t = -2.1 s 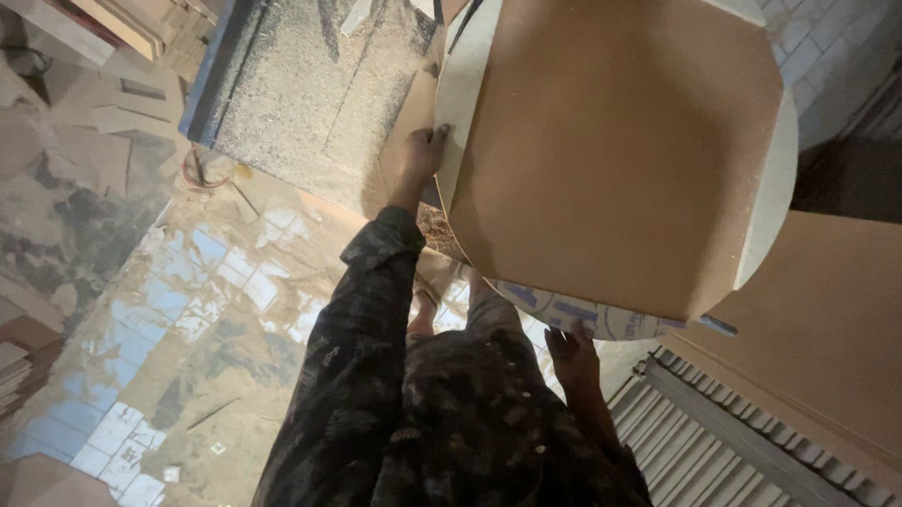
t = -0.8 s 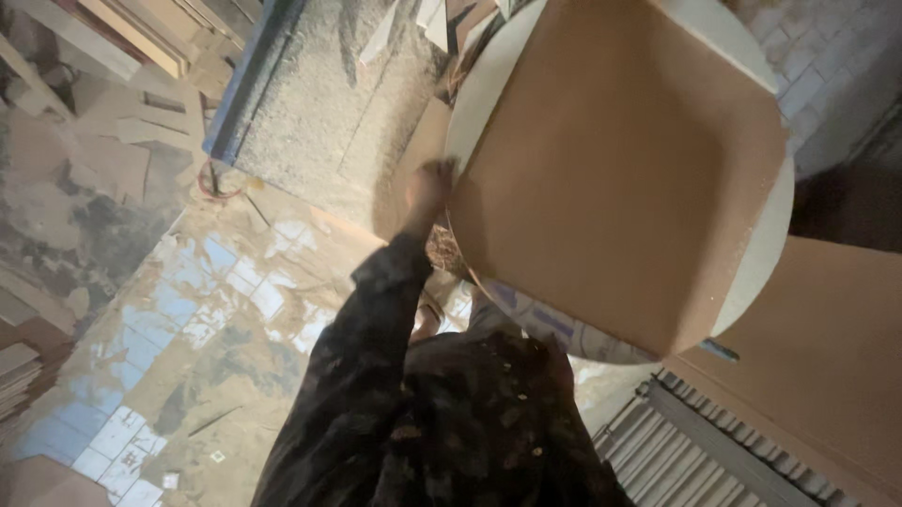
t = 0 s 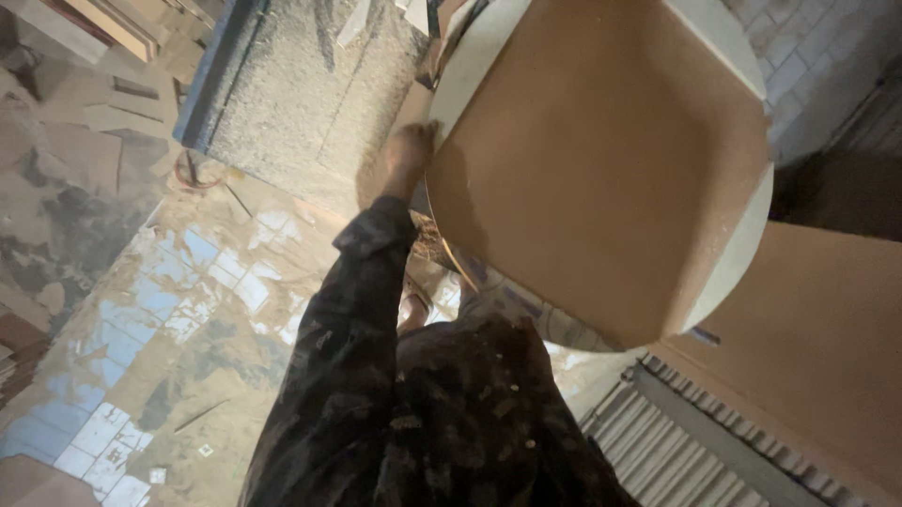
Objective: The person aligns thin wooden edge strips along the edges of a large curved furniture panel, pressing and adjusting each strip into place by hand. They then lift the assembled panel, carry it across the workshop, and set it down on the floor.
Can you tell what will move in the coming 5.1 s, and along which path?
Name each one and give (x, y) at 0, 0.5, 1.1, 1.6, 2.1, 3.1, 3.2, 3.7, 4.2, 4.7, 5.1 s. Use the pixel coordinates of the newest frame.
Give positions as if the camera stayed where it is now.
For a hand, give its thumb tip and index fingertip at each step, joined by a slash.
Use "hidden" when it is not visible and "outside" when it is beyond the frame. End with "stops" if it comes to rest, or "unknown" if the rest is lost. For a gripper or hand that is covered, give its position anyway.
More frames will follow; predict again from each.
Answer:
round brown panel with pale edge strips: (599, 158) (591, 163) (602, 200) (592, 274) (642, 383) outside outside outside outside outside outside
left hand: (439, 119)/(430, 136) (436, 106)/(422, 123) (457, 150)/(440, 162) (431, 251)/(431, 269) (428, 380)/(429, 380) (417, 493)/(414, 477) outside/(417, 497) outside outside outside outside
right hand: (532, 322)/(519, 322) (535, 330)/(523, 330) (547, 337)/(536, 335) (587, 395)/(571, 380) (597, 494)/(601, 478) outside outside outside outside outside outside

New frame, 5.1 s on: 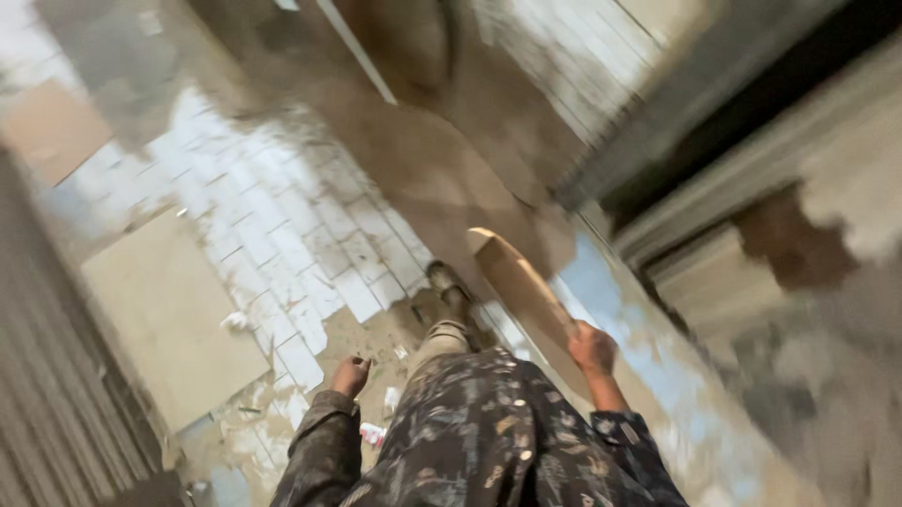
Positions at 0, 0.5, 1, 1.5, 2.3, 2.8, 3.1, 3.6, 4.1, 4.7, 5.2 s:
round brown panel with pale edge strips: (538, 307) (499, 151) (486, 91) (485, 45) (483, 62) hidden hidden hidden hidden hidden hidden
square brown panel with four pale edge strips: hidden hidden hidden hidden hidden hidden hidden (811, 218) (811, 218) (822, 205) (825, 268)
left hand: (376, 348)/(366, 352) (346, 279)/(342, 290) (383, 284)/(383, 299) (385, 230)/(382, 244) (446, 283)/(446, 294) (584, 385)/(586, 387) (733, 410)/(734, 394) (741, 350)/(738, 335) (883, 241)/(895, 209) outside/(901, 169) outside
right hand: (570, 328)/(573, 317) (533, 147)/(539, 138) (510, 88)/(517, 79) (531, 23)/(520, 17) (526, 29)/(511, 31) (448, 210)/(411, 192) (481, 357)/(455, 366) (558, 497)/outside outside (748, 454)/(738, 466) (732, 459)/(711, 453)

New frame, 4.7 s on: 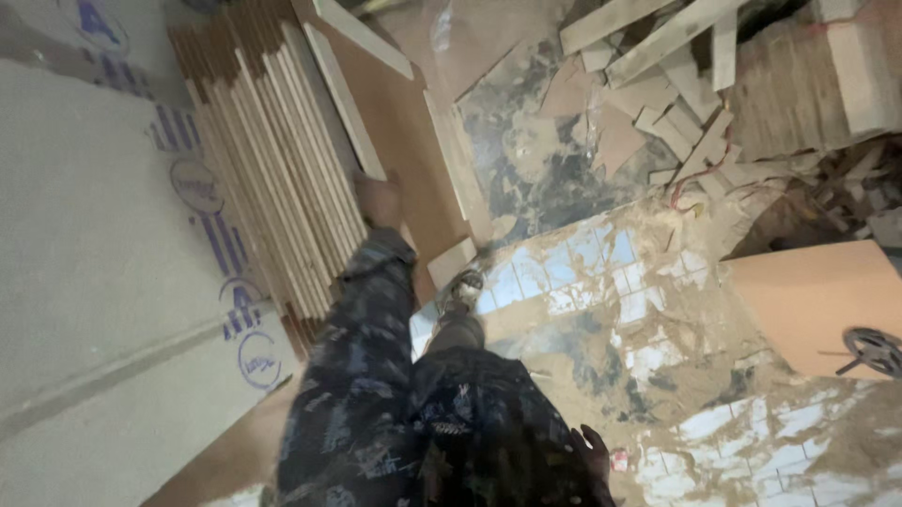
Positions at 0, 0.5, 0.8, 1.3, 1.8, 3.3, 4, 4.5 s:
square brown panel with four pale edge strips: (395, 141) (454, 186) (540, 295) (745, 504) outside outside outside outside
left hand: (396, 161)/(354, 172) (521, 240)/(509, 246) (603, 354)/(590, 348) outside outside outside outside outside
right hand: (570, 419)/(582, 411) (569, 436)/(564, 426) (609, 486)/(566, 455) outside outside outside outside outside

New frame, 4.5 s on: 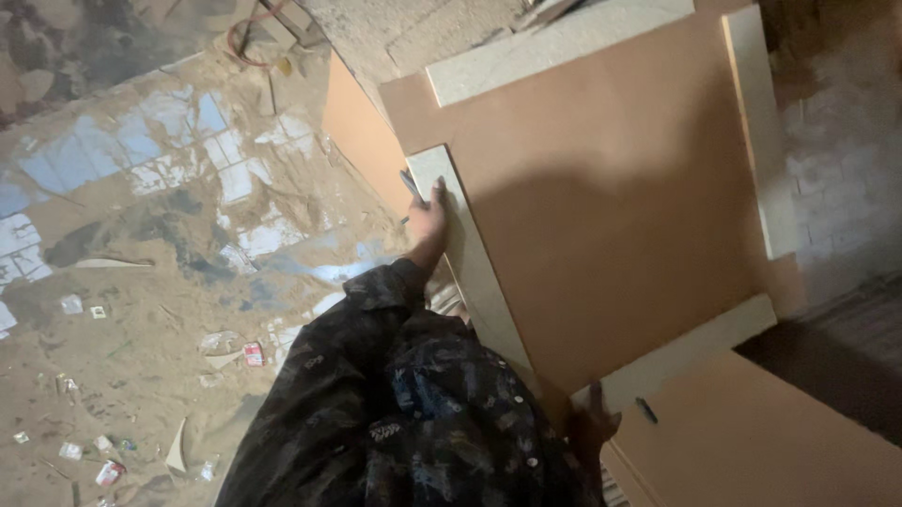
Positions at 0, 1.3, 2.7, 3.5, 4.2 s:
square brown panel with four pale edge strips: (592, 197) (722, 138) (612, 208) (608, 211) (623, 201)
left hand: (441, 179)/(436, 186) (583, 55)/(561, 73) (446, 162)/(445, 167) (444, 142)/(441, 153) (464, 118)/(455, 139)
right hand: (598, 385)/(608, 401) (703, 320)/(688, 310) (608, 388)/(613, 386) (589, 385)/(582, 388) (577, 378)/(574, 370)

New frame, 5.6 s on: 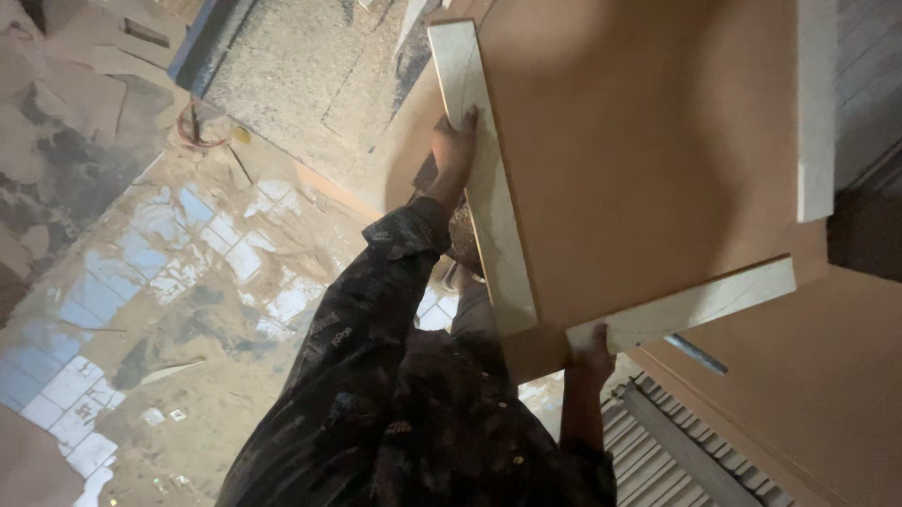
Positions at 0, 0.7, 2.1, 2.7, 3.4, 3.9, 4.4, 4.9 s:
square brown panel with four pale edge strips: (641, 141) (670, 104) (624, 171) (619, 173) (632, 162) (646, 144) (637, 168) (632, 178)
left hand: (476, 100)/(468, 105) (509, 38)/(491, 43) (454, 111)/(448, 120) (439, 166)/(431, 157) (446, 144)/(449, 158) (471, 89)/(463, 109) (447, 129)/(443, 145) (436, 125)/(434, 143)
right hand: (604, 329)/(602, 323) (626, 287)/(624, 281) (639, 329)/(628, 318) (630, 344)/(618, 331) (623, 346)/(610, 337) (630, 320)/(620, 320) (624, 346)/(615, 334) (640, 348)/(632, 331)

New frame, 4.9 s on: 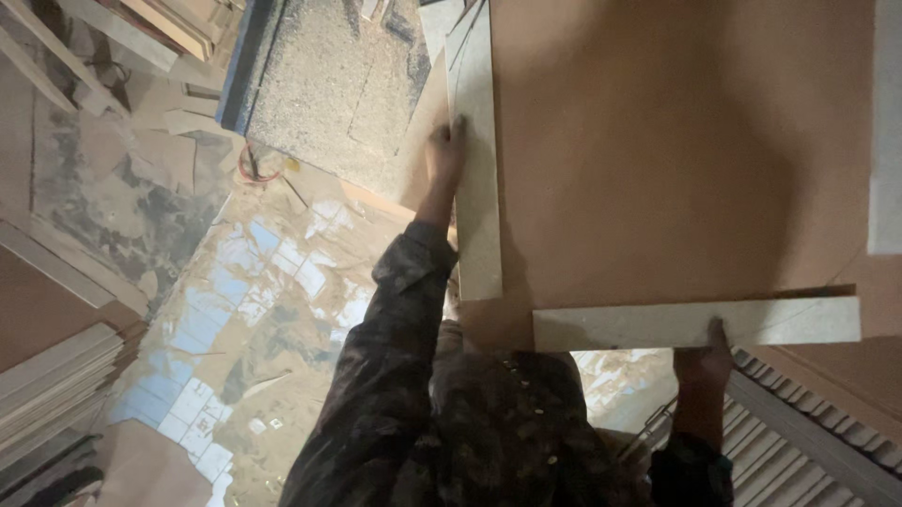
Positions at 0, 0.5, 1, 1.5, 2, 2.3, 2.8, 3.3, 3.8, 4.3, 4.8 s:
square brown panel with four pale edge strips: (684, 127) (677, 110) (678, 127) (679, 120) (679, 124) (674, 115) (680, 115) (671, 132) (656, 139) (655, 148) (671, 120)
left hand: (463, 113)/(465, 132) (468, 132)/(465, 150) (462, 145)/(459, 157) (450, 148)/(442, 160) (438, 145)/(435, 157) (440, 123)/(437, 140) (438, 119)/(435, 135) (439, 77)/(428, 91) (454, 254)/(442, 257) (457, 227)/(461, 242) (464, 199)/(464, 204)
right hand: (723, 314)/(710, 296) (700, 305)/(687, 292) (695, 319)/(684, 308) (648, 327)/(653, 321) (614, 336)/(629, 328) (611, 323)/(620, 318) (638, 316)/(621, 305) (669, 345)/(659, 326) (620, 339)/(636, 337) (598, 341)/(603, 335) (601, 318)/(605, 306)

